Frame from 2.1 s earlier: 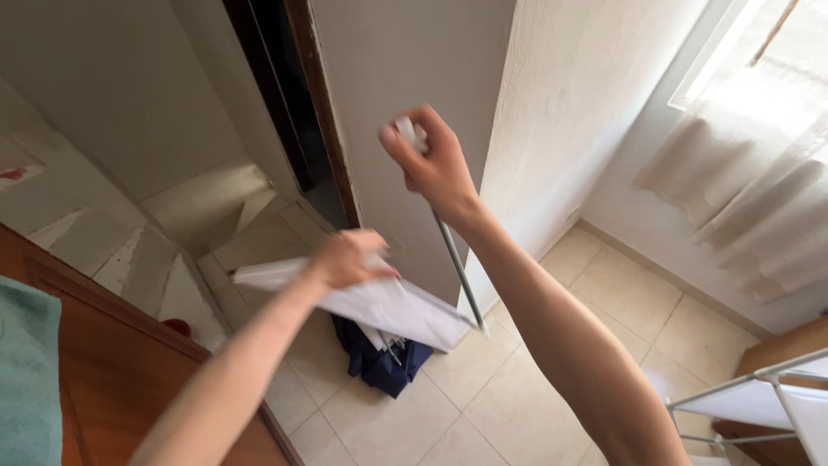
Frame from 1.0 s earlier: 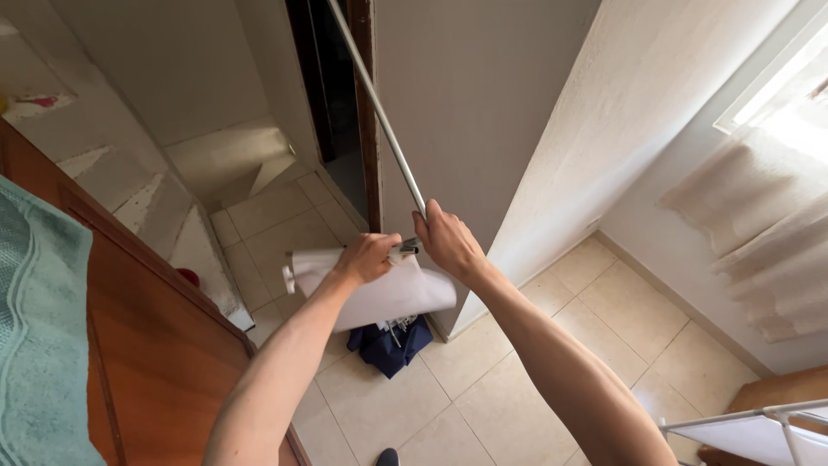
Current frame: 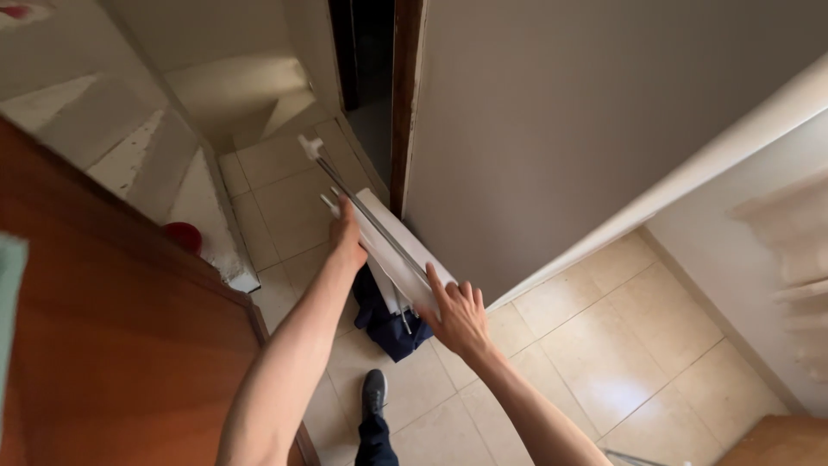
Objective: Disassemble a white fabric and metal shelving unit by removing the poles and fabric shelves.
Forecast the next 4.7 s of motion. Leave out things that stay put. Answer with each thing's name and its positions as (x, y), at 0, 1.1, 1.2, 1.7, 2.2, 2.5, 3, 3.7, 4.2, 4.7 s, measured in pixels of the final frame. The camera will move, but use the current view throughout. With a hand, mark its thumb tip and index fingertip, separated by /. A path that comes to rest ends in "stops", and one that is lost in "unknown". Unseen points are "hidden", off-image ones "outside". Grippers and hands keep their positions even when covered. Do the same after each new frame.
metal pole with white connectors: (375, 223) (445, 216) (461, 221) (540, 237) (644, 255) (644, 255) hidden hidden hidden hidden
folded white fabric shelf with rods: (395, 256) (471, 224) (487, 228) (573, 255) (680, 283) (680, 283) hidden hidden hidden hidden
left hand: (341, 196)/(360, 207) (460, 206)/(426, 185) (483, 217)/(449, 188) (567, 244)/(538, 195) (627, 312)/(623, 293) (614, 388)/(614, 383) (635, 385)/(635, 385) outside outside outside
right hand: (420, 302)/(432, 262) (444, 267)/(456, 237) (458, 271)/(472, 241) (523, 293)/(552, 261) (633, 340)/(665, 324) (641, 413)/(644, 410) (664, 428)/(665, 422) outside outside outside

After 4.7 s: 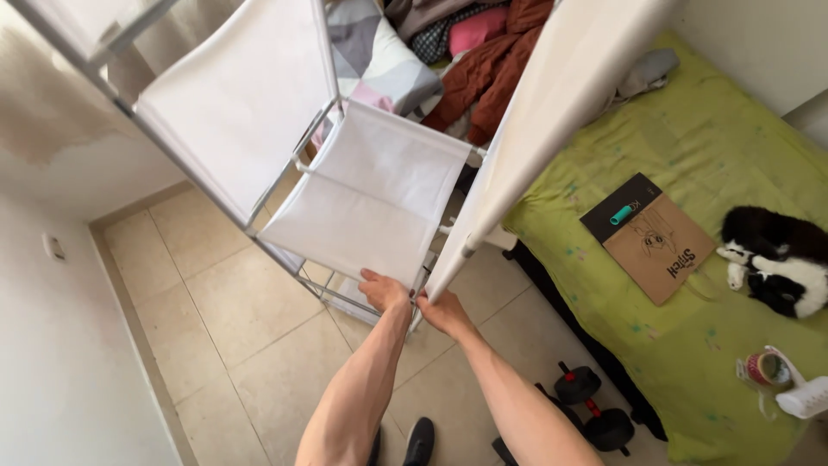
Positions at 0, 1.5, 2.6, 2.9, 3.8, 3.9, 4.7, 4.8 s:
white fabric and metal shelving unit: (369, 194) (370, 202) (350, 221) (363, 205) (375, 197) (376, 199) (286, 212) (287, 219)
white fabric panel: (78, 16) (78, 16) (78, 16) (78, 16) hidden hidden outside outside
metal pole with white connectors: (136, 26) (136, 26) (136, 26) (136, 26) hidden hidden outside outside
left hand: (364, 267)/(376, 280) (356, 264)/(361, 272) (260, 198)/(248, 203) (248, 190)/(239, 208) (253, 188)/(256, 189) (253, 194)/(256, 194) (178, 140)/(177, 123) (192, 155)/(184, 129)
right hand: (419, 296)/(421, 296) (414, 309)/(410, 308) (274, 279)/(279, 274) (269, 244)/(267, 228) (274, 236)/(284, 235) (272, 241)/(283, 240) (52, 76)/(81, 61) (44, 71)/(83, 65)

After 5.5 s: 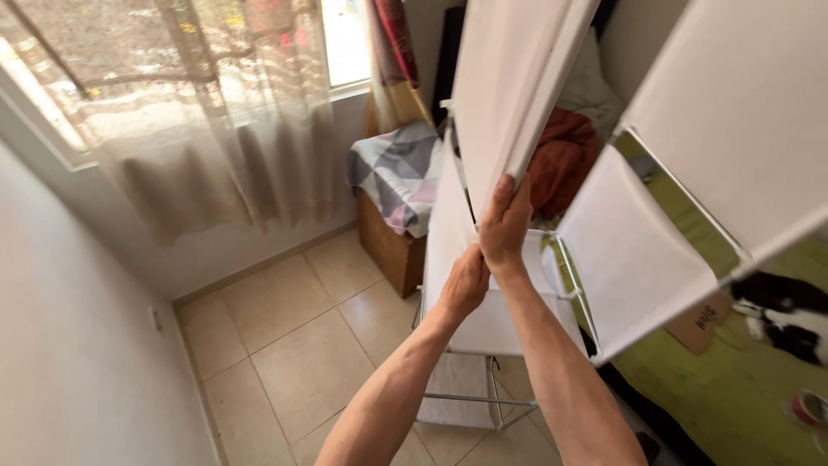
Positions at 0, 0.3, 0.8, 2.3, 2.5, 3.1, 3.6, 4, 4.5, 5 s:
white fabric and metal shelving unit: (517, 298) (530, 309) (556, 321) (576, 326) outside stops
white fabric panel: (515, 91) (544, 88) (627, 96) outside outside outside outside outside outside outside
metal pole with white connectors: (461, 175) (513, 163) (593, 186) hidden outside outside outside outside outside outside
left hand: (488, 257)/(486, 256) (532, 289)/(521, 289) (619, 342)/(630, 323) (634, 367)/(623, 364) (643, 359)/(639, 338) outside outside outside outside unknown
right hand: (506, 178)/(500, 169) (624, 127)/(602, 132) (770, 152)/(765, 165) outside unknown

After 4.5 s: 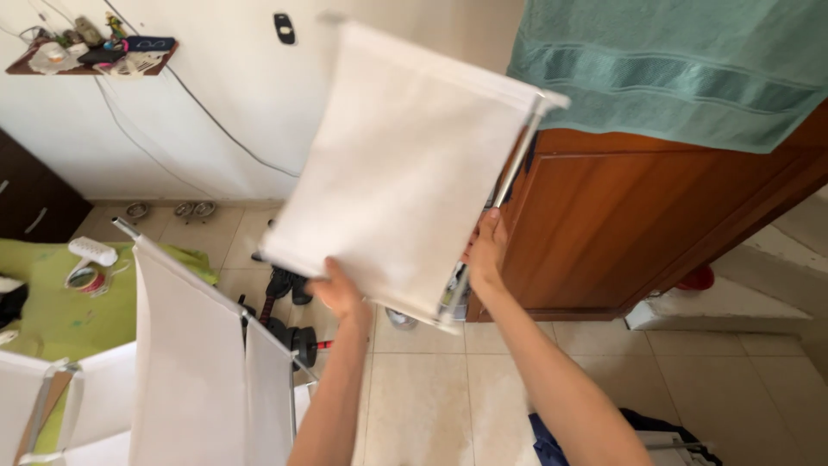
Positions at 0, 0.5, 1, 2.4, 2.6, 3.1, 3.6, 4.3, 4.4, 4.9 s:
white fabric panel: (408, 168) (448, 265) (486, 305) (441, 274) (463, 249) (453, 252) (410, 223) (405, 237) (406, 226) (427, 184)
metal pole with white connectors: (494, 207) (529, 225) (559, 255) (472, 171) (456, 146) (365, 198) (347, 207) (322, 221) (294, 232) (314, 233)
plain metal pole: (440, 62) (385, 187) (426, 220) (558, 334) (593, 273) (522, 216) (456, 161) (453, 177) (442, 158) (399, 62)
plain metal pole: (356, 291) (511, 352) (515, 408) (336, 239) (350, 250) (364, 288) (371, 307) (357, 325) (363, 326) (448, 319)
left hand: (325, 258)/(321, 263) (436, 159)/(410, 128) (521, 171)/(506, 182) (347, 117)/(357, 135) (328, 138)/(343, 156) (485, 133)/(468, 145) (366, 84)/(361, 129) (371, 94)/(359, 140) (336, 88)/(333, 136) (293, 145)/(309, 156)
right hand: (495, 209)/(473, 220) (533, 226)/(534, 244) (524, 197)/(529, 208) (593, 189)/(615, 170) (588, 213)/(583, 212) (512, 209)/(517, 215) (548, 227)/(567, 237) (513, 220)/(524, 224) (536, 223)/(552, 209) (534, 250)/(532, 257)

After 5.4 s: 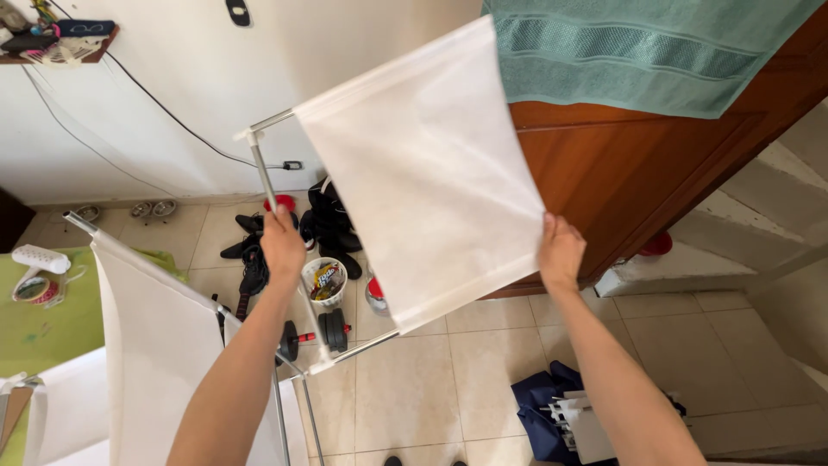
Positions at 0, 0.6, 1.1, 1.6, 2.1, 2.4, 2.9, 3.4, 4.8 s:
white fabric panel: (424, 175) (545, 240) (677, 263) (709, 373) (647, 415) (627, 428) (638, 410) stops
metal pole with white connectors: (285, 246) (263, 239) (308, 261) (482, 279) (565, 318) (565, 318) (559, 271) (485, 195) (379, 161)
plain metal pole: (349, 88) (374, 161) (414, 185) (548, 231) (635, 312) (637, 319) (647, 282) (569, 238) (510, 239)
plain metal pole: (408, 329) (350, 369) (375, 366) (490, 346) (575, 331) (574, 334) (548, 302) (489, 256) hidden
left hand: (282, 207)/(286, 220) (275, 223)/(271, 235) (321, 235)/(316, 244) (488, 279)/(481, 278) (564, 324)/(560, 323) (568, 324)/(562, 323) (559, 274)/(552, 277) (530, 173)/(531, 178) (349, 35)/(361, 72)
right hand: (548, 214)/(546, 229) (675, 236)/(664, 252) (788, 339)/(772, 358) (747, 404)/(738, 401) (659, 457)/(661, 462) outside (645, 278)/(667, 268) (529, 194)/(525, 209) (453, 254)/(430, 232)

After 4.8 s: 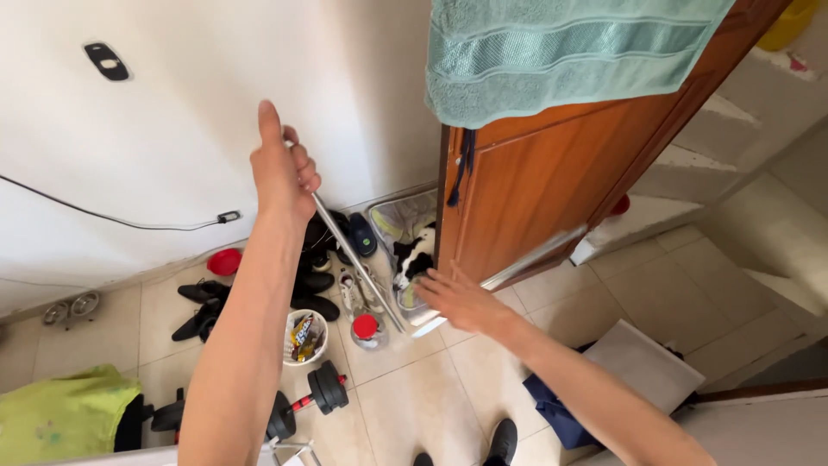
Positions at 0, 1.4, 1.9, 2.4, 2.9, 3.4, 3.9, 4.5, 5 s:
metal pole with white connectors: (343, 243) (243, 313) (280, 307) (553, 280) (696, 337) (679, 392) (646, 393) (650, 385) (650, 383)
plain metal pole: (505, 274) (404, 279) (466, 299) (599, 302) (717, 326) (693, 392) (650, 395) (654, 388) (654, 388)
plain metal pole: hidden (381, 274) (436, 273) (595, 288) (724, 328) (700, 392) (653, 397) stops
left hand: (262, 103)/(290, 142) (258, 223)/(255, 227) (258, 205)/(258, 216) (611, 198)/(624, 213) (765, 255)/(761, 273) (663, 368)/(661, 362) (612, 391)/(632, 391) (622, 381)/(639, 380) (611, 377)/(626, 376)
right hand: (447, 306)/(416, 288) (287, 257)/(308, 262) (396, 228)/(405, 227) (598, 221)/(590, 236) (693, 323)/(708, 323) (668, 384)/(665, 396) (630, 395)/(639, 407) (626, 396)/(645, 409) (623, 400)/(648, 411)

